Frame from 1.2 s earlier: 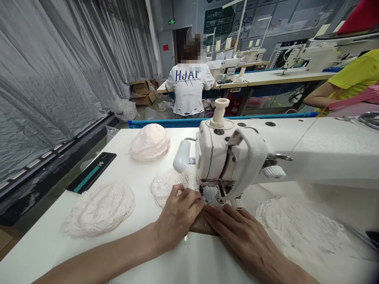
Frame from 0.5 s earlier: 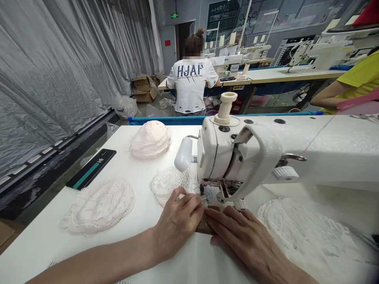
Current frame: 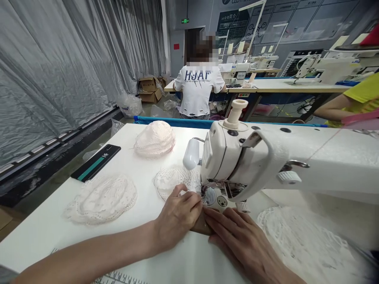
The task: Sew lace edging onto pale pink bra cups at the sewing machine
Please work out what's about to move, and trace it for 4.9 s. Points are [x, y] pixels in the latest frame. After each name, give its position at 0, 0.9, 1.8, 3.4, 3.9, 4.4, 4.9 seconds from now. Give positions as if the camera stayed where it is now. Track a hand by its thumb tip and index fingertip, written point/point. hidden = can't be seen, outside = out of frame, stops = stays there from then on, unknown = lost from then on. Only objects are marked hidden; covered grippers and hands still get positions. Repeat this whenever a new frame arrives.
pale pink lace bra cup: [176, 183] [184, 174] outside hidden hidden outside [361, 268]
pale pink lace bra cup: [308, 243] [308, 243] [308, 243] [308, 243] [323, 271] [240, 267] [207, 283]
left hand: [198, 204]/[205, 206] [169, 175]/[168, 174] unknown
right hand: [213, 229]/[205, 217] [214, 227]/[205, 213] outside unknown

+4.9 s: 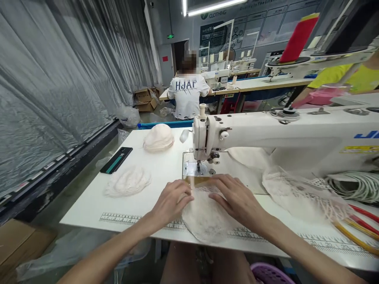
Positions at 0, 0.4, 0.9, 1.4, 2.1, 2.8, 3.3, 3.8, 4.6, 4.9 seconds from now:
pale pink lace bra cup: [206, 215] [212, 220] [226, 233] [229, 250] [215, 200] [208, 205] [204, 188] [207, 180] stops
left hand: [196, 199]/[193, 199] [198, 199]/[197, 197] [216, 224]/[220, 206] [241, 264]/[232, 262] [204, 187]/[204, 182] [200, 179]/[204, 181] [194, 164]/[194, 170] [207, 198]/[201, 187] [197, 182]/[201, 185] [198, 183]/[203, 186]
right hand: [214, 191]/[210, 185] [212, 197]/[212, 198] [229, 211]/[226, 209] [244, 259]/[235, 231] [217, 180]/[216, 180] [208, 184]/[204, 184] [207, 170]/[203, 168] [208, 185]/[205, 188] [211, 182]/[205, 186] [211, 185]/[205, 189]

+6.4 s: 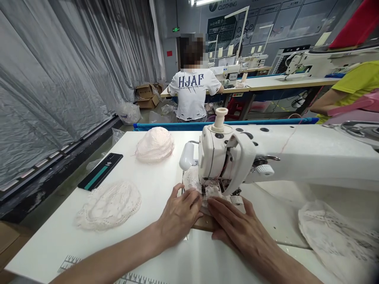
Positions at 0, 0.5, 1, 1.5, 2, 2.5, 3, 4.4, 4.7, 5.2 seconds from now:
pale pink lace bra cup: [204, 188] [204, 188] [201, 183] [184, 228] [173, 247] [181, 240] [181, 240] [177, 188] [178, 186] [179, 185]
left hand: [202, 208]/[204, 202] [197, 205]/[197, 212] [192, 190]/[197, 192] [177, 266]/[180, 271] [205, 229]/[229, 221] [199, 208]/[200, 199] [199, 208]/[200, 200] [196, 193]/[199, 198] [200, 209]/[203, 214] [198, 206]/[202, 210]
right hand: [215, 228]/[208, 208] [215, 226]/[210, 212] [215, 214]/[210, 199] [214, 243]/[203, 240] [224, 259]/[207, 257] [224, 232]/[214, 235] [224, 233]/[214, 235] [211, 220]/[204, 209] [215, 225]/[206, 219] [215, 224]/[205, 214]

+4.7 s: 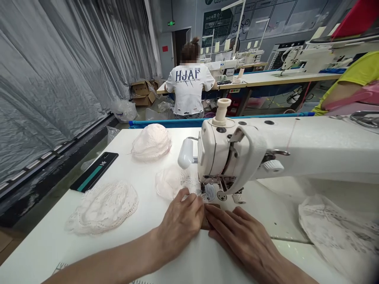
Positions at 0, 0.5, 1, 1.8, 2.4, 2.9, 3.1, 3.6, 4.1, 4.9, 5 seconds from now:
pale pink lace bra cup: [176, 185] [177, 184] [173, 175] outside hidden hidden hidden outside outside outside outside
left hand: [200, 208]/[203, 212] [198, 205]/[202, 209] [192, 197]/[202, 195] outside unknown
right hand: [215, 224]/[206, 217] [215, 223]/[204, 212] [215, 221]/[205, 212] outside unknown

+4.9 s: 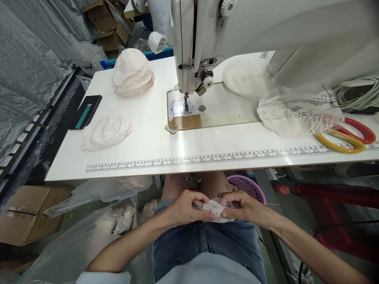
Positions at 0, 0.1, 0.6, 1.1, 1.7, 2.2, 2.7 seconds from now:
pale pink lace bra cup: [216, 210] [216, 209] [207, 210] [209, 213] [204, 213] [214, 210] [213, 212]
left hand: [221, 220]/[215, 211] [221, 218]/[214, 212] [212, 220]/[210, 211] [203, 214]/[201, 210] [212, 212]/[208, 211] [209, 213]/[205, 209] [211, 217]/[207, 210]
right hand: [220, 214]/[221, 216] [220, 214]/[222, 217] [219, 220]/[221, 222] [229, 223]/[222, 221] [218, 219]/[219, 220] [223, 212]/[226, 218] [218, 215]/[217, 215]

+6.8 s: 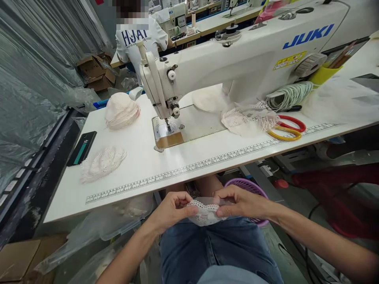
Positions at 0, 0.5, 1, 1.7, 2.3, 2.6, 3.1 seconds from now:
pale pink lace bra cup: [205, 212] [207, 221] [203, 191] [191, 144] [188, 146] stops
left hand: [201, 209]/[196, 210] [212, 224]/[206, 218] [184, 192]/[184, 189] [180, 149]/[180, 151] [162, 150]/[179, 150] stops
right hand: [216, 216]/[220, 216] [213, 223]/[217, 223] [213, 175]/[217, 177] [180, 130]/[177, 132] [177, 132]/[175, 137] stops

